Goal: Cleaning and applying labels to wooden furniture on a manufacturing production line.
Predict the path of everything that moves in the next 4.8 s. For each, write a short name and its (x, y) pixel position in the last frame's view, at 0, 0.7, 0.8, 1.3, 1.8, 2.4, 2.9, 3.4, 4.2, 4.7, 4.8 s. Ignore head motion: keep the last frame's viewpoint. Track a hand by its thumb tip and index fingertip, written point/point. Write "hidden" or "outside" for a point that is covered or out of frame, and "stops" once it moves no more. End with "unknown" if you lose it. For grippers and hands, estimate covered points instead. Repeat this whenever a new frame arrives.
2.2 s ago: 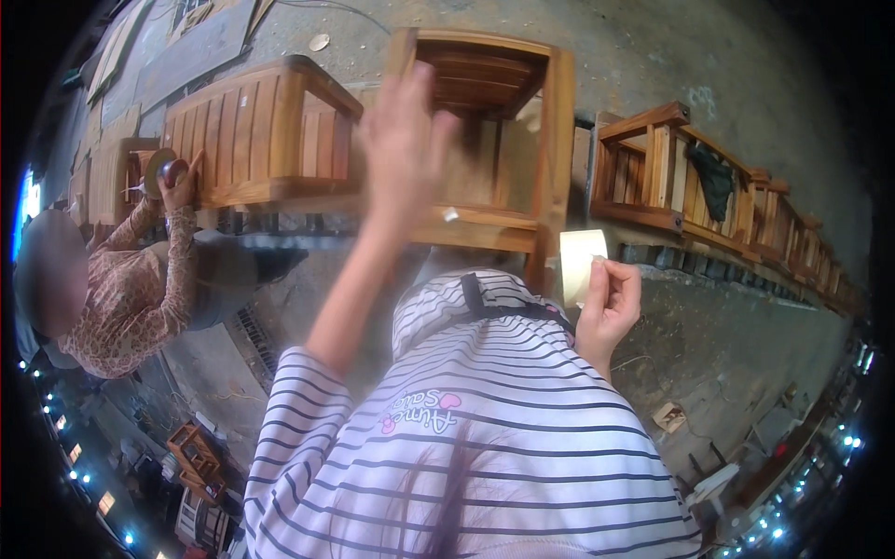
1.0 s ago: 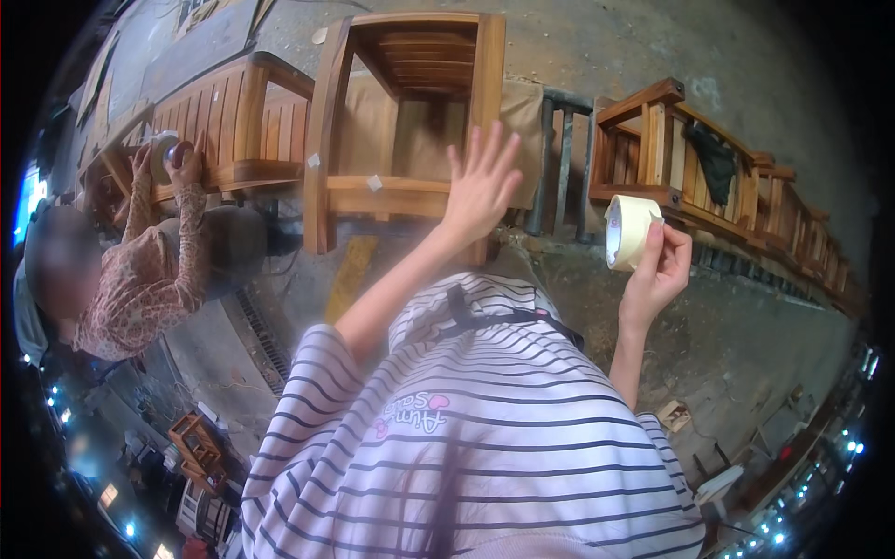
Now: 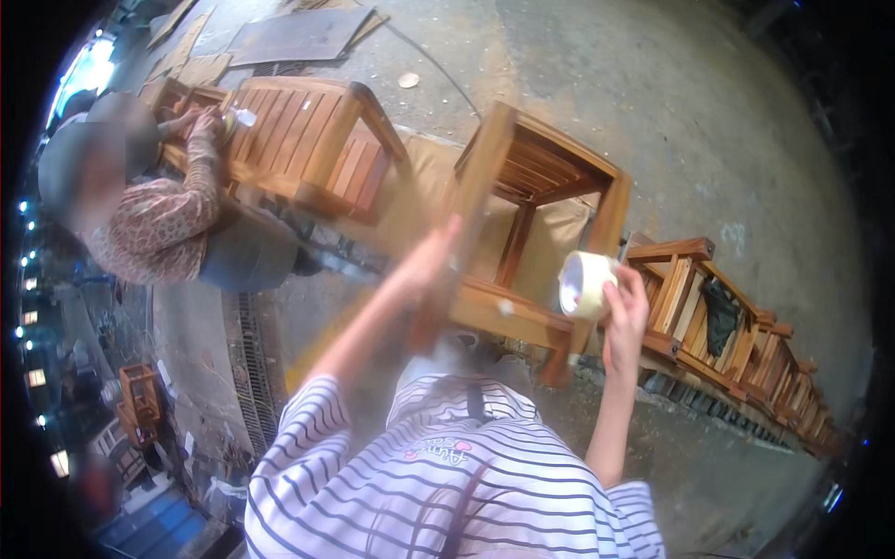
slatted wooden bench: (529, 235) (554, 264) (548, 257) (496, 235) stops
roll of masking tape: (586, 285) (609, 271) (612, 271) (565, 272) (571, 238) (519, 261) (500, 265) (499, 276) (506, 269) (515, 284) (523, 283)
left hand: (453, 222)/(451, 230) (458, 189)/(462, 212) (438, 179)/(448, 206) (412, 156)/(417, 176) (557, 228)/(562, 215) (520, 257)/(521, 253) (500, 258)/(501, 252) (466, 170)/(466, 168) (504, 136)/(506, 112) (499, 138)/(496, 110) (497, 135)/(492, 111)
right hand: (609, 284)/(613, 270) (668, 262)/(641, 262) (659, 263)/(640, 264) (584, 267)/(581, 266) (575, 248)/(583, 237) (523, 264)/(530, 252) (507, 263)/(508, 260) (510, 271)/(510, 274) (518, 270)/(519, 271) (524, 285)/(525, 285) (531, 289)/(533, 285)

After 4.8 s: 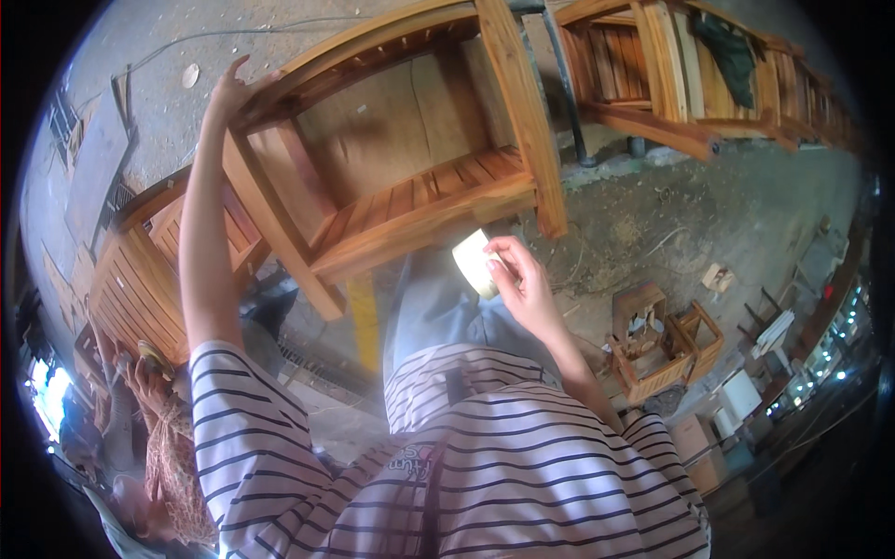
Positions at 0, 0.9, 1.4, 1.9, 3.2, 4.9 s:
roll of masking tape: (477, 263) (569, 310) (589, 319) (613, 346) (615, 329) (612, 329)
left hand: (279, 78)/(251, 60) (570, 313)/(571, 306) (593, 305)/(589, 302) (552, 247)/(545, 247) (570, 233)/(543, 214) (561, 236)/(551, 222)
right hand: (493, 263)/(491, 251) (575, 316)/(579, 282) (595, 311)/(595, 311) (619, 340)/(618, 339) (624, 328)/(623, 317) (620, 326)/(620, 311)

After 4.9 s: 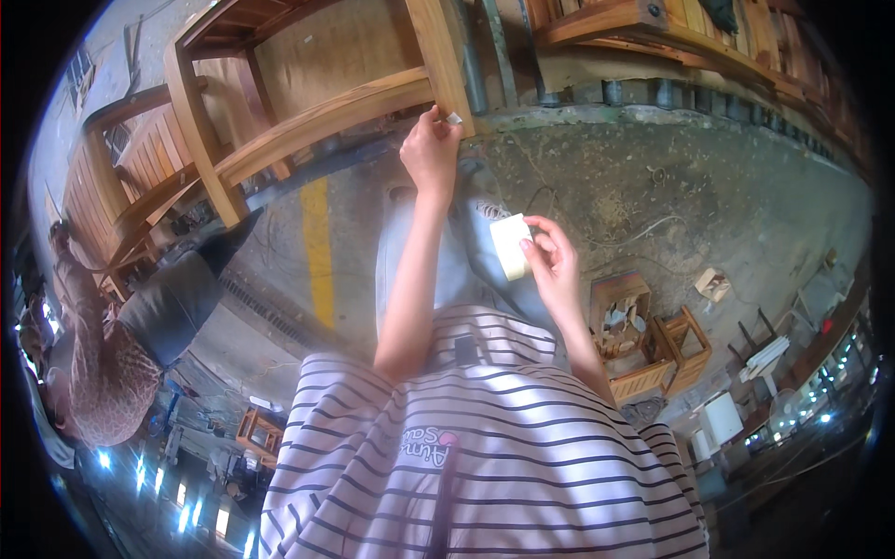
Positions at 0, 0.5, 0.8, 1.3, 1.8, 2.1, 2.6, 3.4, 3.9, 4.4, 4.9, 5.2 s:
slatted wooden bench: (319, 81) (319, 81) (319, 81) (319, 81) (319, 81) (319, 81) (319, 81) (319, 81) (319, 81) (314, 64) (248, 28) (268, 11)
roll of masking tape: (512, 246) (512, 247) (508, 247) (497, 257) (396, 231) (374, 240) (330, 255) (326, 210) (456, 16) (435, 2) outside outside
left hand: (449, 125)/(436, 108) (433, 156)/(431, 148) (440, 155)/(437, 134) (446, 165)/(447, 158) (400, 233)/(396, 205) (374, 248)/(366, 241) (318, 244)/(315, 243) (216, 185)/(214, 188) (215, 176)/(214, 172) (170, 93)/(197, 98) (90, 115)/(113, 97) (123, 143)/(138, 127)
right hand: (523, 242)/(525, 221) (522, 244)/(525, 222) (517, 244)/(519, 220) (511, 254)/(512, 226) (414, 240)/(410, 199) (392, 238)/(387, 215) (335, 245)/(342, 244) (324, 197)/(332, 198) (469, 1)/(476, 5) outside outside outside

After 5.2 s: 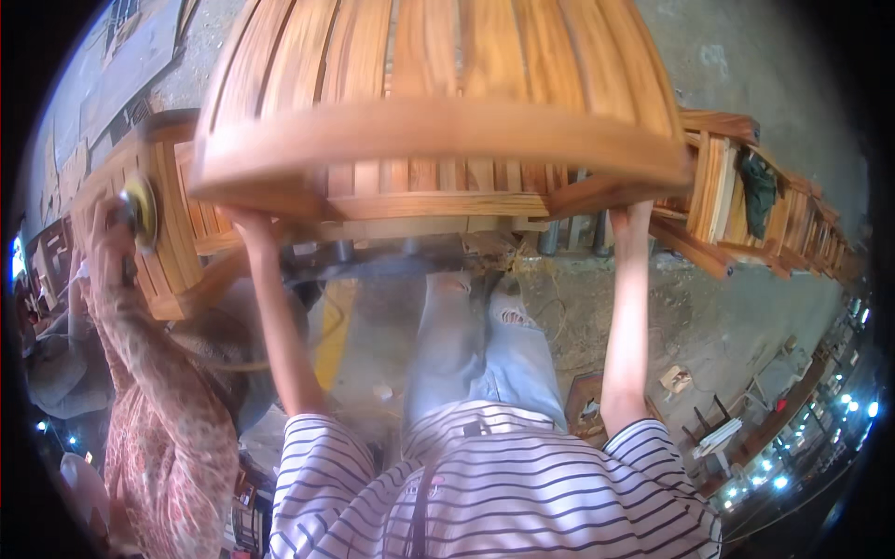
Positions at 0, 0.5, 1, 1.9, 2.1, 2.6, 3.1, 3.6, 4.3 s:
slatted wooden bench: (441, 112) (426, 171) (441, 202) stops
roll of masking tape: (618, 164) (620, 248) (583, 486) (521, 484) (531, 480) (552, 483) (543, 492) (547, 495) (524, 530)
left hand: (218, 198)/(232, 174) (315, 348)/(300, 336) (584, 495)/(599, 475) (525, 484)/(524, 484) (532, 477)/(539, 466) (547, 473)/(548, 446) (545, 474)/(542, 463) (538, 492)/(548, 463) (536, 547)/(529, 547)
right hand: (643, 171)/(631, 160) (637, 254)/(636, 247) (590, 490)/(613, 462) (533, 480)/(551, 454) (547, 470)/(556, 446) (574, 476)/(571, 462) (566, 490)/(563, 479) (562, 495)/(571, 474) (551, 514)/(556, 499)

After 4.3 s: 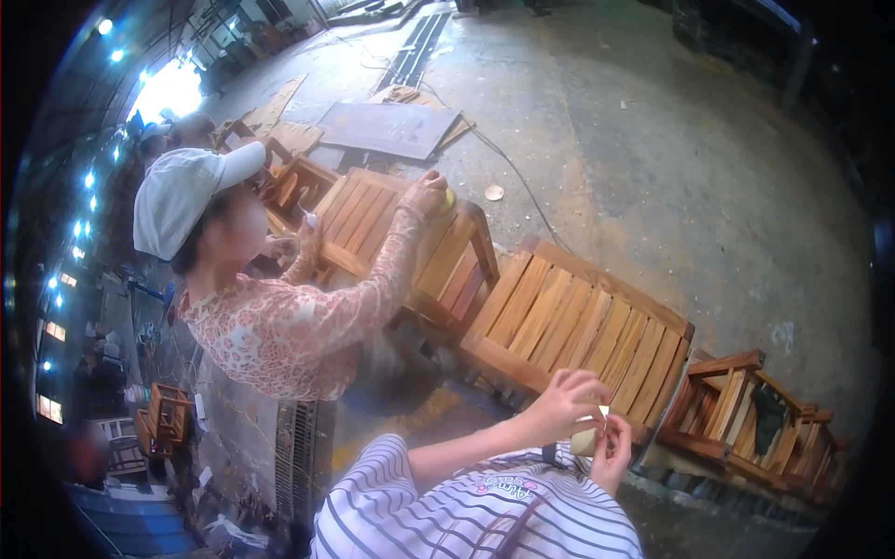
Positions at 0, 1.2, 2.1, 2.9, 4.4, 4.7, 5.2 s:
roll of masking tape: (587, 432) (607, 420) (607, 413) (598, 395) (609, 419) (617, 430) (634, 446)
left hand: (596, 431)/(597, 421) (598, 265)/(594, 238) (621, 404)/(630, 390) (604, 382)/(603, 377) (520, 257)/(513, 252) (526, 256)/(510, 242) (633, 438)/(645, 413)
right hand: (602, 433)/(608, 422) (618, 418)/(617, 420) (613, 419)/(640, 400) (606, 397)/(608, 401) (619, 425)/(619, 425) (617, 442)/(628, 432) (633, 459)/(662, 437)

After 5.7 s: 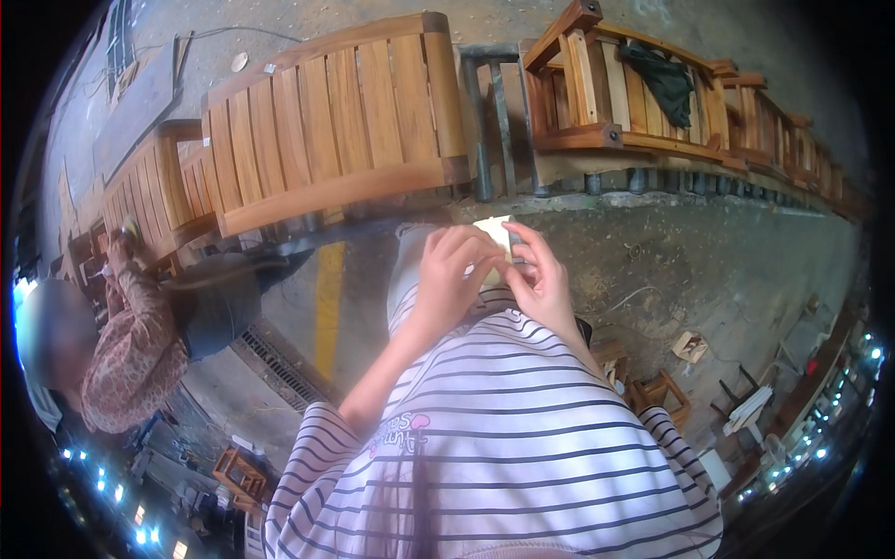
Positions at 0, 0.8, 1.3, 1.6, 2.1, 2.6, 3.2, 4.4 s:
roll of masking tape: (492, 247) (549, 258) (562, 254) (577, 261) (580, 266) (570, 272) (535, 298) (451, 277)
left hand: (496, 262)/(495, 254) (380, 190)/(383, 188) (451, 162)/(431, 153) (461, 202)/(452, 187) (456, 200)/(455, 190) (453, 200)/(451, 190) (454, 198)/(451, 183) (448, 269)/(446, 263)
right hand: (505, 261)/(510, 222) (558, 262)/(559, 261) (573, 259)/(573, 257) (587, 263)/(586, 261) (590, 265)/(588, 263) (581, 272)/(579, 270) (544, 299)/(544, 297) (455, 272)/(444, 250)

